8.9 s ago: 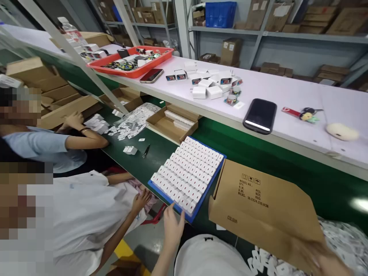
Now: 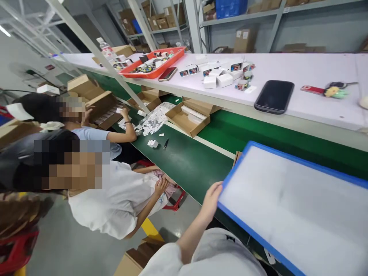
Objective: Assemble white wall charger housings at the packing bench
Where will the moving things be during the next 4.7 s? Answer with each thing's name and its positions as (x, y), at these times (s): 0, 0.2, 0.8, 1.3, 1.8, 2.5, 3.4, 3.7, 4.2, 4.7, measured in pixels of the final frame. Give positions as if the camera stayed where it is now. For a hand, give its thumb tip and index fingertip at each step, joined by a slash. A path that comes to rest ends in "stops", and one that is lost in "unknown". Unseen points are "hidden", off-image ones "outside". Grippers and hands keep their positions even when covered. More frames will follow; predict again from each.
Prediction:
cardboard box of charger housings: (237, 159) (237, 159) (273, 195) (279, 197) (272, 182) (273, 179) (274, 182) stops
empty blue tray with white liner: (302, 211) (243, 174) (190, 173) (198, 170) stops
left hand: (223, 188)/(225, 184) (187, 205)/(190, 202) (186, 207)/(186, 209) (231, 195)/(226, 190) (235, 144)/(230, 136) (235, 181)/(232, 178) (233, 188)/(231, 181) (235, 216)/(244, 209) unknown

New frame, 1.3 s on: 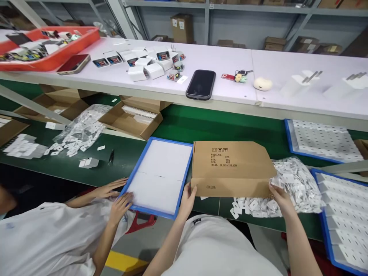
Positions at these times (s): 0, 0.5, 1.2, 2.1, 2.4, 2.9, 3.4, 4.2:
cardboard box of charger housings: (231, 170) (225, 160) (227, 157) (226, 161) stops
white wall charger: (204, 198) (204, 198) (204, 198) (204, 198) (204, 198) (204, 198) (206, 193) (213, 211)
left hand: (194, 186)/(190, 183) (185, 137)/(180, 131) (198, 170)/(195, 169) (195, 178)/(193, 173) (200, 203)/(204, 194) unknown
right hand: (271, 185)/(272, 185) (270, 132)/(267, 128) (253, 160)/(256, 159) (253, 182)/(252, 172) unknown

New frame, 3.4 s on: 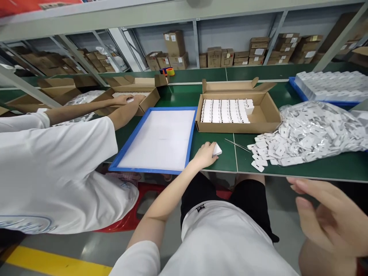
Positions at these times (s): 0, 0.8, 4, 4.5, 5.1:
white wall charger: (216, 150) (229, 139) (191, 106) stops
left hand: (217, 156)/(217, 143) (226, 133)/(231, 132) (181, 111)/(184, 116) (183, 111)/(185, 115) (191, 117)/(193, 117)
right hand: (295, 195)/(297, 180) (236, 137)/(233, 130) unknown

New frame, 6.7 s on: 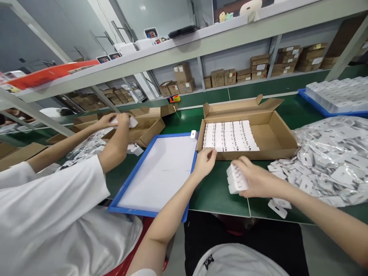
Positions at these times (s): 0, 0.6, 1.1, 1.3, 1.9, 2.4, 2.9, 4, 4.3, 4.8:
row of white charger housings: (236, 178) (222, 171) (219, 158) stops
white wall charger housing: hidden (226, 182) (244, 169) (237, 170) (235, 172) (237, 173) (236, 172) (235, 175) (235, 175) (226, 164)
left hand: (216, 151)/(217, 156) (216, 154)/(219, 159) (233, 166)/(240, 162) (234, 166)/(239, 163) (233, 167)/(240, 166) (235, 169)/(242, 167) (235, 168)/(242, 167) (232, 165)/(245, 170) (232, 164)/(244, 169) (223, 155)/(236, 161)
right hand: (242, 188)/(231, 162) (231, 185)/(222, 183) (252, 168)/(246, 159) (246, 173)/(242, 163) (244, 178)/(237, 165) (240, 178)/(234, 173) (242, 178)/(241, 161) (242, 180)/(240, 167) (242, 180)/(239, 169) (258, 166)/(254, 162)

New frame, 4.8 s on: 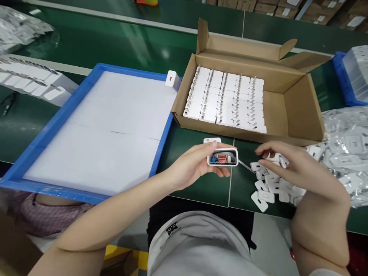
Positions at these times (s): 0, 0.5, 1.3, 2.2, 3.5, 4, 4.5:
white wall charger housing: (223, 157) (224, 158) (233, 169) (237, 176) (225, 157) (232, 168) (233, 172)
white end cap with USB slot: hidden (261, 168) (236, 171) (238, 178) (225, 160) (233, 171) (234, 176)
metal tweezers: (246, 166) (246, 166) (246, 166) (246, 166) hidden (288, 174) (290, 184)
left hand: (222, 141)/(238, 152) (224, 140)/(237, 151) (234, 156)/(244, 164) (234, 172)/(245, 168) (220, 151)/(231, 148) (230, 166)/(237, 156) (234, 170)/(238, 162)
right hand: (263, 162)/(259, 153) (260, 167)/(260, 166) (240, 176)/(234, 163) (239, 185)/(249, 175) (250, 155)/(250, 153) (297, 172)/(304, 165) (278, 185)/(285, 178)

